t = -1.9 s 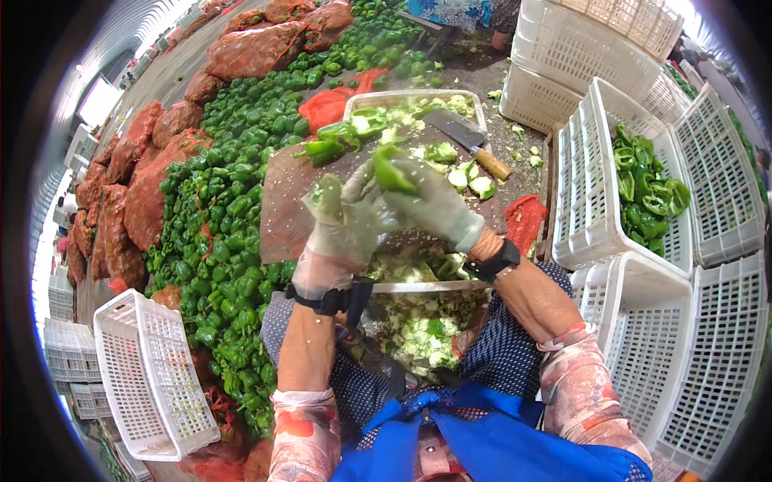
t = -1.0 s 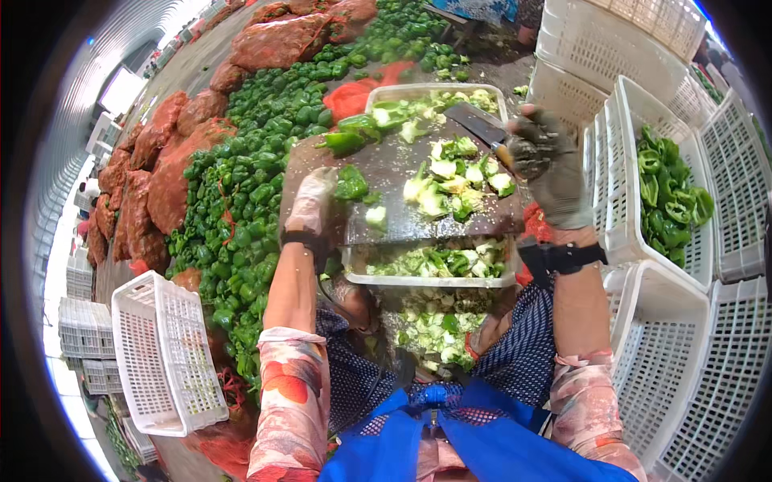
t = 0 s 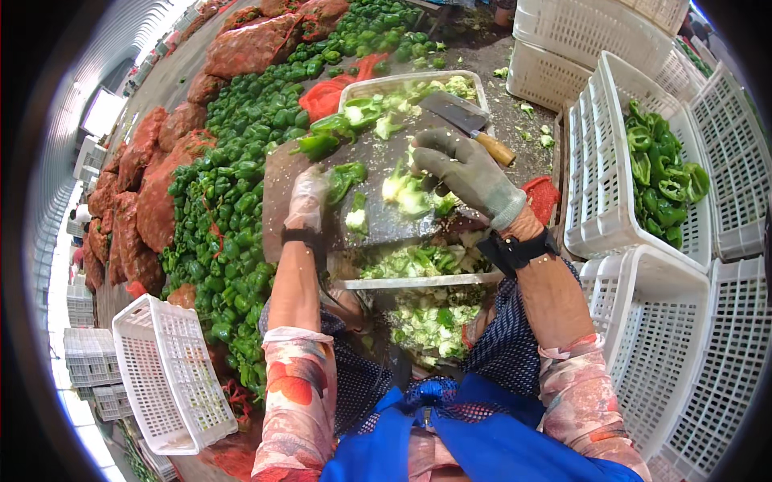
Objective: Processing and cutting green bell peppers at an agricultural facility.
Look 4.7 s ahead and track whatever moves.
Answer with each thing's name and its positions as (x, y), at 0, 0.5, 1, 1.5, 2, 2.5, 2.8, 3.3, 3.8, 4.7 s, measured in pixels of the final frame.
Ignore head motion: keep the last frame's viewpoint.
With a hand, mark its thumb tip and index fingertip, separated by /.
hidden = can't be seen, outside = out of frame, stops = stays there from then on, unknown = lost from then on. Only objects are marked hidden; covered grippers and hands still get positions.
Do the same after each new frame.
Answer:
flat green pepper piece: (344, 180) (369, 180) (387, 129) (393, 158) (531, 74) hidden hidden hidden hidden hidden
heap of pale pepper cores: (414, 190) (414, 190) (414, 190) (414, 190) (414, 190) (414, 190) (462, 211) (428, 258) stops
long green pepper piece: (316, 146) (316, 146) (316, 146) (316, 146) (316, 146) (316, 146) (316, 146) (316, 146) (316, 146) (359, 189)
left hand: (332, 173)/(329, 170) (366, 171)/(363, 172) (370, 131)/(377, 130) (380, 171)/(385, 165) (342, 172)/(352, 153) (412, 148)/(408, 130) (465, 195)/(464, 167) (415, 288)/(420, 249) (372, 200)/(369, 183) (352, 197)/(355, 178)
right hand: (417, 152)/(415, 149) (439, 122)/(436, 124) (409, 145)/(420, 126) (408, 136)/(398, 145) (548, 90)/(527, 82) (525, 75)/(507, 74) (507, 79)/(488, 83) (479, 112)/(462, 117) (449, 131)/(440, 130) (406, 157)/(406, 162)

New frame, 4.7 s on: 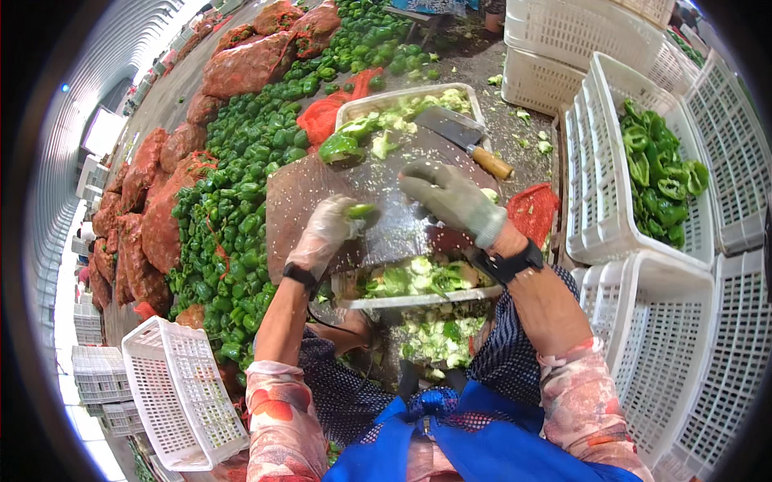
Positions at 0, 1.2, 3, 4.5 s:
green pepper half: (340, 149) (340, 149) (369, 175) hidden
green pepper half: (359, 127) (359, 127) (359, 127) (382, 210)
left hand: (354, 220)/(357, 201) (358, 196)/(352, 166) (369, 163)/(363, 155) (382, 235)/(369, 188)
right hand: (403, 183)/(404, 186) (377, 220)/(380, 179) (469, 137)/(460, 139) (402, 212)/(388, 184)

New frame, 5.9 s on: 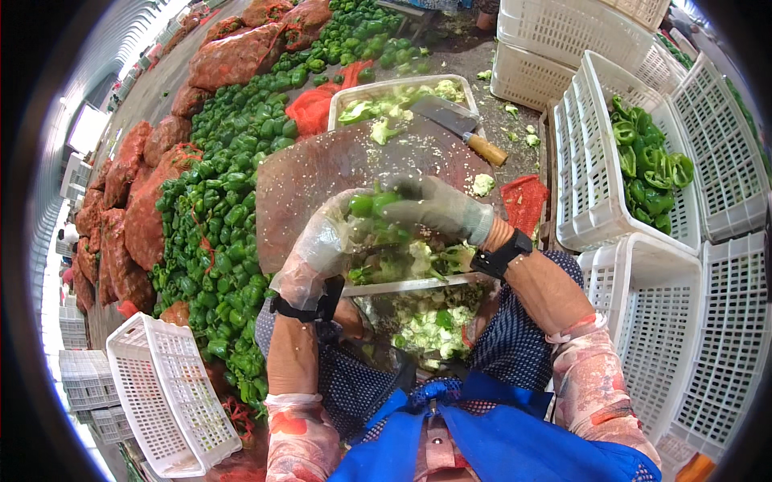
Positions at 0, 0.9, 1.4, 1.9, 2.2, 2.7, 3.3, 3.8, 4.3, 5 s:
small green pepper piece: hidden (381, 198) (383, 185) (408, 174) (424, 167) (452, 155) hidden hidden hidden hidden
broad green pepper slice: hidden hidden (443, 316) (443, 316) (438, 308) (429, 289) (411, 257) (440, 195) hidden hidden
left hand: (373, 218)/(375, 194) (392, 206)/(398, 200) (367, 208)/(382, 199) (360, 229)/(358, 206) (452, 321)/(452, 310) (449, 316)/(445, 312) (390, 231)/(396, 212) (419, 174)/(412, 154) (292, 179)/(299, 165) (346, 289)/(346, 224)
right hand: (385, 210)/(388, 201) (389, 210)/(386, 188) (388, 197)/(384, 187) (463, 138)/(449, 131) (490, 143)/(468, 129) (457, 167)/(452, 164) (424, 241)/(408, 224) (433, 207)/(417, 196) (610, 109)/(587, 103) (366, 118)/(374, 110)

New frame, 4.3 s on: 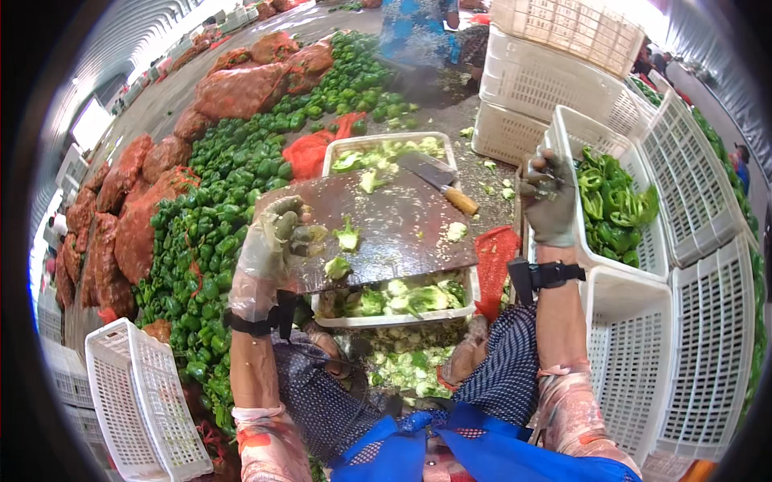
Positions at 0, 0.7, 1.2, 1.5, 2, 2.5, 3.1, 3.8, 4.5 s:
large cut green pepper with core: hidden hidden (358, 167) (358, 167) (359, 173) (361, 200) (366, 218) (355, 233) (356, 249)
left hand: (294, 211)/(300, 201) (333, 311)/(336, 256) (335, 294)/(335, 247) (346, 288)/(343, 244) (274, 197)/(304, 185) (316, 232)/(338, 206) (376, 237)/(357, 183) (343, 215)/(362, 204) (338, 216)/(370, 216)
right hand: (567, 157)/(547, 154) (356, 167)/(364, 160) (370, 173)/(374, 168) (372, 165)/(373, 160) (338, 160)/(330, 147) (357, 227)/(350, 212) (377, 194)/(359, 196) (352, 234)/(348, 221) (352, 247)/(351, 229)

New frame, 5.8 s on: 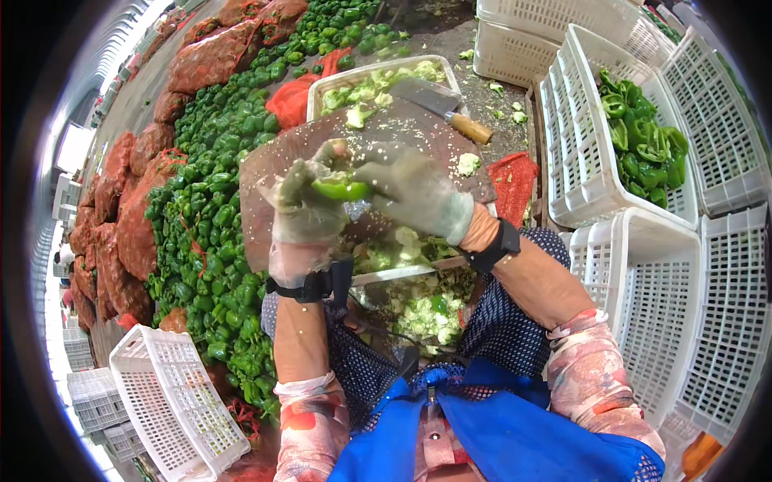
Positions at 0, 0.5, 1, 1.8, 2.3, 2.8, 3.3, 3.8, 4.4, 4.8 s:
cleaver with wooden handle: (440, 108) (440, 108) (440, 108) (440, 108) (440, 108) (440, 108) (443, 103) (383, 127) (389, 213) (375, 106)
large cut green pepper with core: (341, 188) (427, 40) hidden hidden hidden hidden hidden hidden hidden hidden
left hand: (302, 165)/(332, 149) (301, 158)/(325, 142) (320, 162)/(338, 157) (326, 158)/(336, 161) (307, 172)/(318, 164) (305, 175)/(321, 170) (211, 234)/(232, 212) (194, 242)/(211, 216) (220, 230)/(243, 215) (203, 239)/(234, 208)
right hand: (379, 203)/(362, 173) (430, 73)/(437, 63) (688, 140)/(694, 145) (608, 177)/(608, 170) (608, 94)/(612, 92) (628, 81)/(619, 78) (472, 133)/(472, 116) (438, 138)/(434, 131) (444, 184)/(437, 179) (405, 102)/(411, 106)

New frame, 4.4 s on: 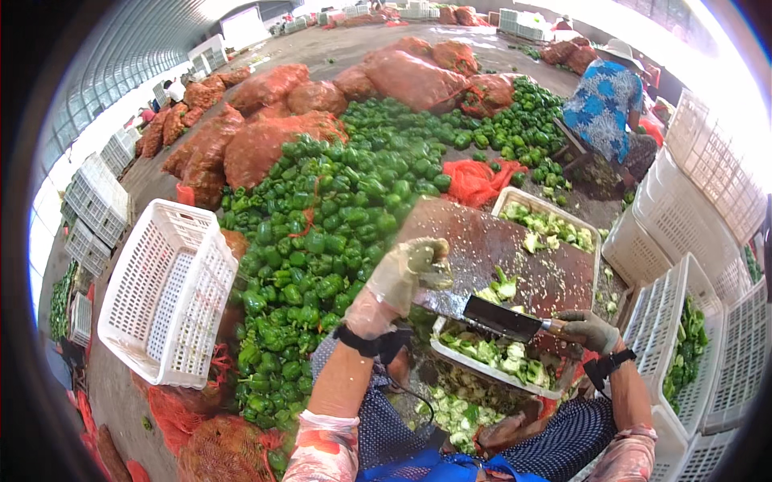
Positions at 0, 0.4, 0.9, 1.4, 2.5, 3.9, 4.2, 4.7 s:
cleaver with wooden handle: (513, 322) (550, 242) (504, 256) (507, 257) (508, 254) (476, 266) (500, 246) (501, 286)
whole green bell pepper: hidden hidden hidden (306, 317) (432, 247) (478, 248) (481, 265) (494, 243)
left hand: (432, 245)/(444, 248) (431, 243)/(444, 238) (182, 233)/(204, 224) (309, 321)/(307, 317) (420, 262)/(414, 234) (465, 255)/(453, 251) (460, 263)/(461, 258) (374, 289)/(372, 289)
right hand: (563, 326)/(554, 319) (573, 255)/(569, 258) (507, 282)/(518, 258) (511, 287)/(519, 267) (516, 286)/(522, 268) (486, 283)/(488, 275) (506, 278)/(506, 266) (519, 304)/(520, 293)

